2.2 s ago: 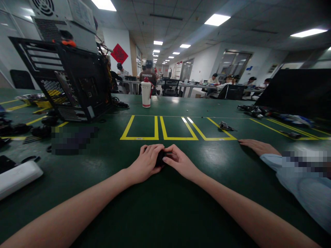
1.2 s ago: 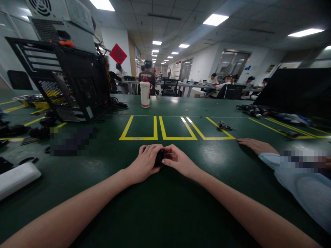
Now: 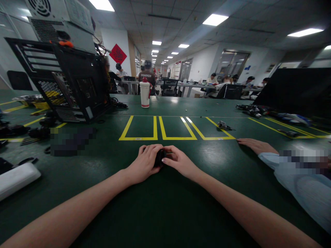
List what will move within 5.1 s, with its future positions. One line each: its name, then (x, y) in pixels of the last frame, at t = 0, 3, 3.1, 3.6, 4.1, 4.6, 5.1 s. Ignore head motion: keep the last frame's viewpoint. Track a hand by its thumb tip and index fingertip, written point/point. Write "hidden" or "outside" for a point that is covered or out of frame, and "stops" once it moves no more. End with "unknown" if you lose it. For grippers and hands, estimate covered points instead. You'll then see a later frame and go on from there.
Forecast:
small black rounded device: (159, 158) hidden hidden hidden (88, 188) (163, 144) (165, 149)
right hand: (164, 161)/(162, 151) (138, 169)/(139, 156) (157, 156)/(157, 150) (172, 150)/(170, 149) (168, 146)/(166, 147) (169, 142)/(167, 142) (168, 151)/(167, 144)

